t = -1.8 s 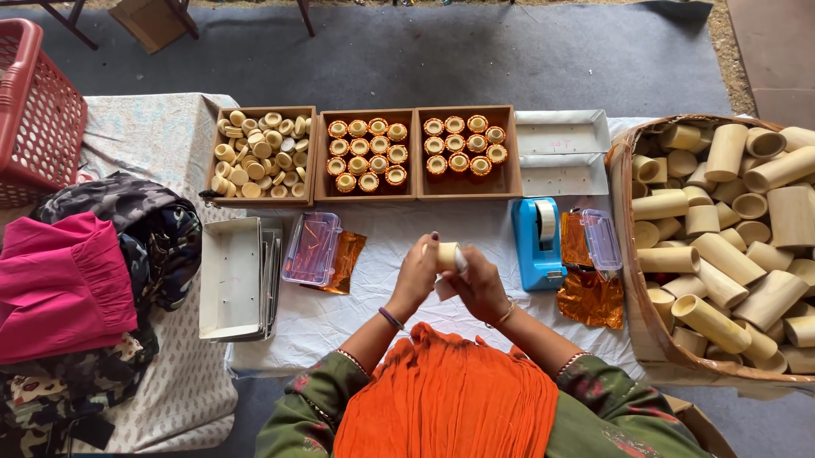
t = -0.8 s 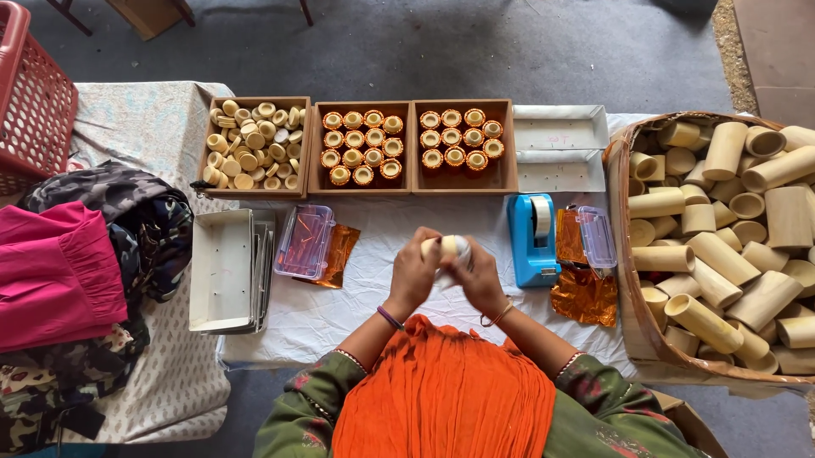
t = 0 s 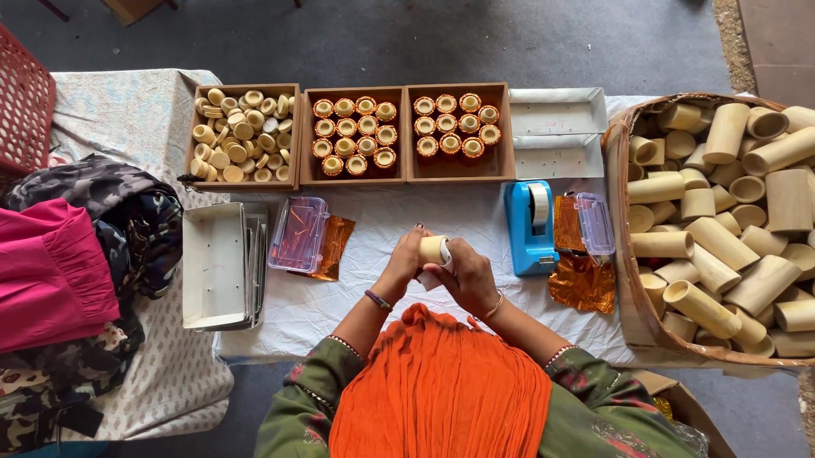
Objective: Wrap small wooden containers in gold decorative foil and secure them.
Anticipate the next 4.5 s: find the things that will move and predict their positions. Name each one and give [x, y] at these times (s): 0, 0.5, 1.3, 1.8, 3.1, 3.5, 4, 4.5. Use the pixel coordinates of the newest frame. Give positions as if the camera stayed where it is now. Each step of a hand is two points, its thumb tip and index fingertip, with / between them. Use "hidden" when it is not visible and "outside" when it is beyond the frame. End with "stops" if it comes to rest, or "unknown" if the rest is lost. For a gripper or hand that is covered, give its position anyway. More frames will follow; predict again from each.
small wooden cup: [432, 249] [430, 247] [430, 238] [437, 248] [443, 240] [442, 234] [439, 234] [435, 234]
white wiping cloth: [444, 257] [444, 255] [444, 249] [450, 250] [460, 236] [463, 234] [451, 245] [453, 236]
left hand: [415, 226]/[433, 241] [416, 225]/[435, 242] [420, 233]/[426, 234] [435, 244]/[432, 235] [449, 246]/[443, 228] [445, 242]/[445, 226] [419, 226]/[428, 237] [437, 240]/[437, 241]
right hand: [426, 267]/[442, 250] [426, 264]/[440, 249] [423, 255]/[436, 243] [439, 243]/[436, 242] [449, 225]/[448, 239] [462, 219]/[456, 230] [435, 249]/[445, 242] [443, 243]/[452, 214]

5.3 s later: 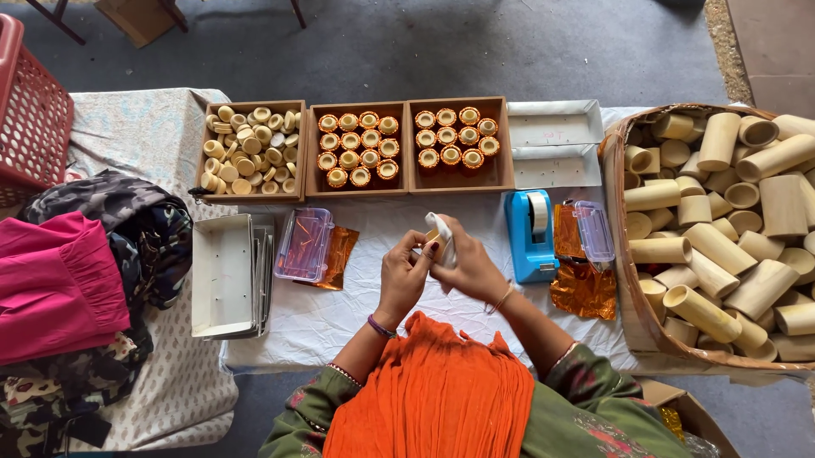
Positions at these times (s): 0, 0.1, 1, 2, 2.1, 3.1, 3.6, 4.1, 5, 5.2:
small wooden cup: [434, 238] [442, 241] [441, 252] [451, 238] [451, 236] [453, 246] [454, 251] [420, 239] [446, 236] [438, 240]
white wiping cloth: [443, 238] [442, 231] [450, 245] [436, 231] [475, 230] [446, 227] [439, 238] [473, 235] [467, 233] [460, 250]
left hand: [434, 245]/[432, 249] [434, 245]/[432, 249] [437, 252]/[437, 252] [461, 266]/[464, 257] [463, 267]/[461, 264] [459, 271]/[456, 266] [465, 276]/[463, 272] [400, 225]/[406, 213] [441, 232]/[437, 218] [426, 221]/[431, 223]
right hand: [428, 266]/[433, 219] [439, 262]/[429, 222] [436, 284]/[428, 235] [467, 213]/[445, 234] [468, 216]/[452, 236] [476, 225]/[445, 231] [473, 228]/[438, 243] [476, 242]/[461, 242] [461, 227]/[457, 233] [445, 247]/[450, 249]

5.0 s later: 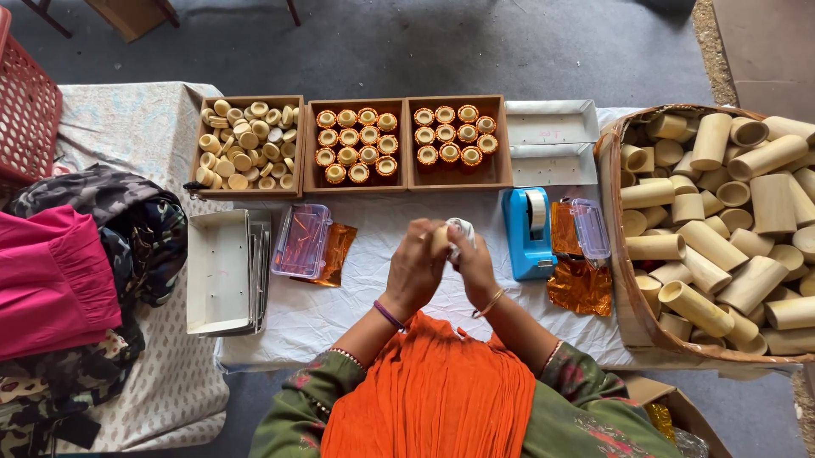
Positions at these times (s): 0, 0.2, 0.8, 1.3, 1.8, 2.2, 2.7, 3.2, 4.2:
small wooden cup: [441, 238] [432, 242] [435, 251] [433, 255] [435, 259] [438, 261] [441, 261] [448, 261] [450, 266]
white wiping cloth: [461, 235] [454, 253] [451, 257] [454, 261] [461, 259] [457, 265] [465, 263] [473, 267] [478, 234]
left hand: [436, 234]/[431, 221] [420, 223]/[425, 225] [420, 243]/[436, 258] [413, 244]/[428, 252] [431, 256]/[433, 258] [422, 245]/[435, 258] [432, 257]/[440, 261] [444, 253]/[447, 255] [446, 263]/[454, 245]
right hand: [455, 229]/[451, 236] [439, 249]/[445, 252] [438, 254]/[442, 251] [441, 258]/[438, 258] [449, 258]/[445, 268] [447, 262]/[442, 266] [452, 264]/[447, 270] [466, 260]/[458, 268] [477, 233]/[472, 225]

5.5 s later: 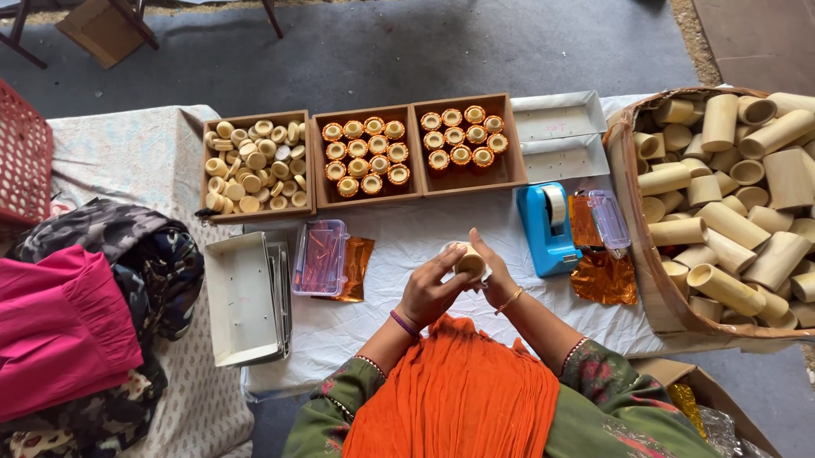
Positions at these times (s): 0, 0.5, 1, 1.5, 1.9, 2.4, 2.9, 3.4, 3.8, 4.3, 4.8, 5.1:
small wooden cup: [469, 265] [438, 248] [425, 246] [425, 246] [425, 246] [425, 246] [425, 246] [425, 246] [425, 246] [425, 246] [458, 250] [445, 246]
white wiping cloth: [474, 265] [483, 250] [505, 251] stops
purple plastic box with hinged lid: [321, 257] [321, 257] [321, 257] [313, 250] [298, 255] [289, 262] [291, 260] [309, 257] [326, 267] stops
gold and silver foil sheet: hidden hidden hidden hidden hidden [313, 257] [313, 257] [365, 213] [388, 240] [396, 253] [417, 239] [417, 240]
left hand: [474, 283]/[471, 273] [442, 262]/[434, 255] [392, 262]/[386, 252] [337, 276]/[307, 250] [318, 272]/[288, 254] [286, 275]/[280, 261] [281, 276]/[274, 262] [332, 276]/[307, 258] [382, 251]/[348, 224] [385, 265]/[385, 241] [401, 264]/[401, 243] [421, 282]/[414, 252]
right hand: [477, 230]/[456, 259] [483, 246]/[487, 246] [504, 245]/[513, 221] [518, 241]/[521, 237] [406, 287]/[407, 282] [326, 258]/[307, 251] [317, 258]/[316, 254] [385, 205]/[377, 208] [420, 221]/[404, 223] [426, 262]/[432, 230] [452, 261]/[464, 239] [445, 261]/[454, 239]

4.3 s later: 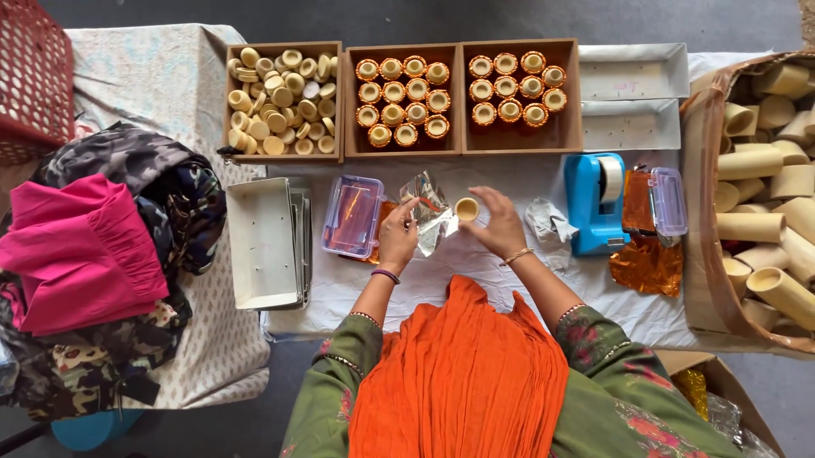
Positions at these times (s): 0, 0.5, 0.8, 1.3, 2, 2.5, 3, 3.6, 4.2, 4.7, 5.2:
small wooden cup: [467, 209] [497, 218] [483, 212] [454, 217] [458, 215] stops
gold and silver foil sheet: [429, 212] [452, 198] [452, 198] [462, 193] [464, 195] [461, 193] [466, 192] [470, 193] [461, 192] stops
left hand: [415, 222]/[418, 198] [431, 222]/[434, 200] [450, 244]/[447, 211] [432, 234]/[448, 206] [452, 239]/[457, 208] [455, 225]/[455, 202] [448, 218]/[459, 199] [449, 220]/[461, 200] [460, 234]/[466, 201] [452, 221]/[457, 204] [451, 215]/[451, 203]
right hand: [460, 225]/[471, 191] [488, 229]/[505, 206] [481, 228]/[493, 205] [464, 230]/[465, 208] [471, 235]/[476, 240] [470, 226]/[470, 226] [467, 229]/[469, 225] [465, 232]/[468, 223] [470, 226]/[472, 217] [462, 230]/[464, 191] [460, 220]/[462, 207]

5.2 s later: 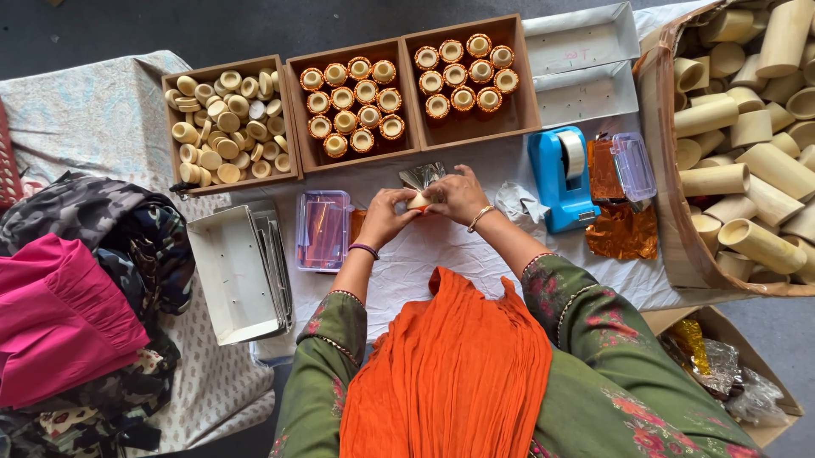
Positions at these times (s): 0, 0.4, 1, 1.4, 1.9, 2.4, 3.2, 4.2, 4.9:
strip of clear tape: hidden hidden hidden hidden [584, 186] [586, 211] [591, 218] [427, 194] hidden
right hand: [426, 211]/[427, 197] [429, 204]/[428, 196] [441, 185]/[439, 178] [595, 190]/[597, 187] [592, 199]/[588, 199] [593, 211]/[615, 201] [586, 222]/[603, 219] [426, 205]/[415, 170] [428, 200]/[420, 174]

